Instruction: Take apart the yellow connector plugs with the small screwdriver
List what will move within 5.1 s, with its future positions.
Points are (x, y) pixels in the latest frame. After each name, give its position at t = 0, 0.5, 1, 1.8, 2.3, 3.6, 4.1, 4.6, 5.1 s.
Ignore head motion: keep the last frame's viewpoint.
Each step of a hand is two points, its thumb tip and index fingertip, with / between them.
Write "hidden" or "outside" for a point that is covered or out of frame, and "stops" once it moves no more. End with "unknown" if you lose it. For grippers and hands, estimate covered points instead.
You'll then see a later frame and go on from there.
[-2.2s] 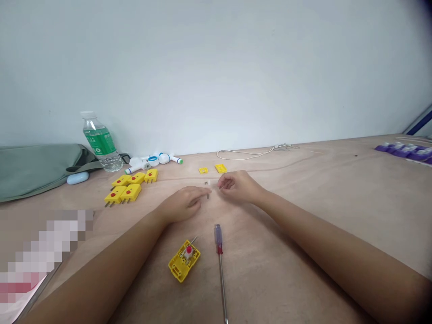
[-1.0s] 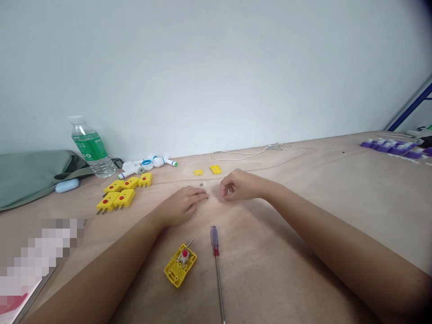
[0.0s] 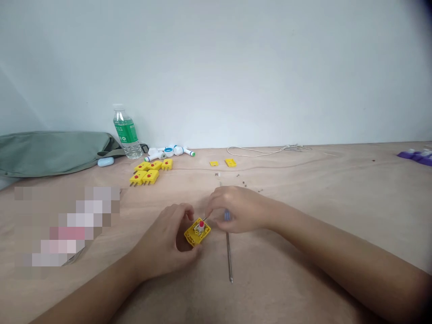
open yellow plug housing: (197, 233) (199, 233) (197, 233) (201, 233) (198, 220) (201, 225) stops
metal plug prong: (205, 219) (206, 214) (206, 210) (227, 171) (230, 197) (240, 189) (255, 182) (273, 181) (255, 200)
left hand: (195, 243)/(196, 220) (201, 241)/(210, 226) (200, 239)/(206, 228) (188, 234)/(195, 239) (202, 220)/(202, 230) (188, 221)/(196, 229) (220, 194)/(220, 196) (229, 197)/(242, 198) (222, 193)/(235, 196)
right hand: (220, 220)/(206, 222) (211, 221)/(206, 226) (218, 206)/(210, 210) (243, 171)/(231, 171) (243, 203)/(226, 197) (249, 194)/(238, 189) (264, 184)/(254, 181) (276, 180)/(273, 180) (265, 201)/(256, 197)

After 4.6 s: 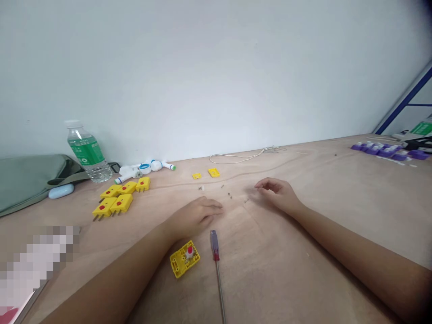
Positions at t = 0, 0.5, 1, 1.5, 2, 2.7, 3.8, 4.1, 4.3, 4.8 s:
open yellow plug housing: (184, 259) (184, 259) (184, 259) (184, 259) (182, 263) (186, 263) (183, 220) (181, 222) stops
metal plug prong: (257, 188) (242, 212) (246, 216) (250, 219) stops
white switch with red button: (189, 252) (189, 252) (189, 252) (189, 252) (190, 252) (198, 217) (268, 194) (262, 190) (254, 181) (248, 181)
left hand: (215, 216)/(228, 215) (207, 212)/(221, 213) (189, 199)/(199, 197) (162, 260)/(168, 244) (182, 274)/(190, 256) (183, 276)/(192, 258) (184, 228)/(181, 216) (183, 228)/(180, 217) stops
right hand: (260, 188)/(257, 188) (252, 214)/(243, 211) (257, 217)/(247, 215) (258, 216)/(252, 217) (192, 260)/(181, 261) (196, 224)/(192, 221) (269, 195)/(271, 195) (266, 193)/(263, 190) (257, 186)/(254, 184) (252, 185)/(244, 186)

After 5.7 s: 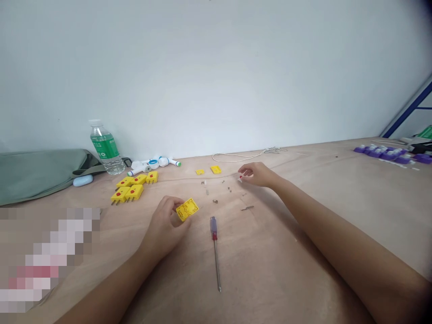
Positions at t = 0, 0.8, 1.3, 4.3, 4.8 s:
open yellow plug housing: (187, 210) (210, 178) (243, 157) (240, 183) (240, 184)
left hand: (188, 215)/(185, 205) (184, 214)/(185, 212) (180, 217)/(184, 217) unknown
right hand: (242, 178)/(240, 174) (214, 175)/(217, 170) (236, 159)/(241, 155) (236, 188)/(235, 180) (235, 189)/(234, 179)

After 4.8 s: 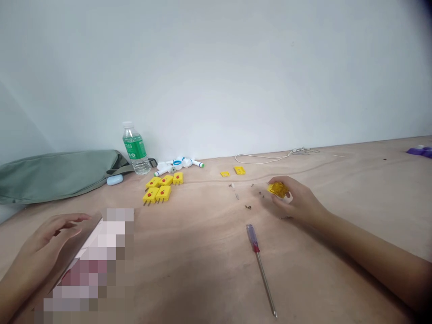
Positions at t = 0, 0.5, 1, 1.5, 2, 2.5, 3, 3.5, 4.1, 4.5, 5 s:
open yellow plug housing: (278, 189) (275, 200) (280, 214) (282, 213) (282, 213) (281, 212) (279, 213) (275, 214) (273, 206) (262, 163) (252, 170)
right hand: (273, 195)/(270, 183) (273, 204)/(264, 191) (279, 222)/(271, 204) (281, 221)/(275, 204) (281, 220)/(276, 205) (281, 220)/(276, 204) (279, 220)/(274, 205) (276, 221)/(270, 205) (276, 210)/(270, 197) (258, 170)/(259, 161) (250, 167)/(250, 165)

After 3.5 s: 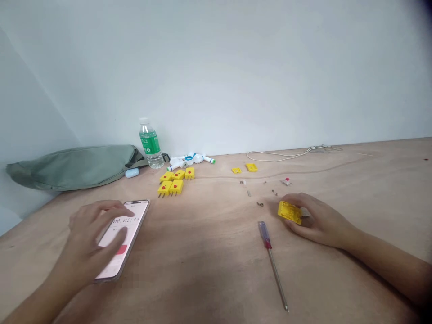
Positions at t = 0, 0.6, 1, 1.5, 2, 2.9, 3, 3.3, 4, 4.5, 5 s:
open yellow plug housing: (290, 212) (291, 205) (278, 160) (266, 167) (261, 168) (258, 166) (258, 166) (258, 166) (264, 170) (262, 174) (260, 173)
left hand: (123, 224)/(130, 218) (250, 244)/(257, 226) (225, 222)/(230, 212) (217, 218)/(221, 210) stops
right hand: (290, 220)/(284, 203) (291, 209)/(285, 195) (273, 167)/(273, 158) (263, 164)/(263, 162) (257, 171)/(255, 169) (257, 168)/(255, 166) (257, 168)/(255, 166) (256, 166)/(254, 166) (271, 174)/(270, 165) (265, 172)/(257, 168) (253, 169)/(252, 168)

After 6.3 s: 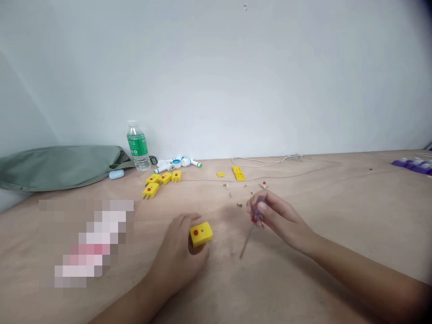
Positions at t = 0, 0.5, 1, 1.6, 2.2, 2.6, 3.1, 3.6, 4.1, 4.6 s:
small screwdriver with purple and red handle: (252, 229) (226, 221) (224, 225) (211, 235) (220, 226) (220, 227) (221, 225) (219, 218) stops
yellow plug with red button: (200, 234) (213, 248) (214, 247) (215, 252) stops
left hand: (200, 244)/(202, 221) (213, 259)/(216, 243) (213, 257)/(216, 239) (217, 260)/(219, 240) (217, 260)/(213, 249) stops
right hand: (260, 203)/(256, 210) (229, 203)/(229, 204) (223, 216)/(225, 212) (209, 235)/(210, 246) (220, 219)/(220, 207) (217, 210)/(217, 211) (216, 220)/(228, 202) (223, 196)/(211, 194) (219, 201)/(212, 209) (215, 211)/(227, 212)

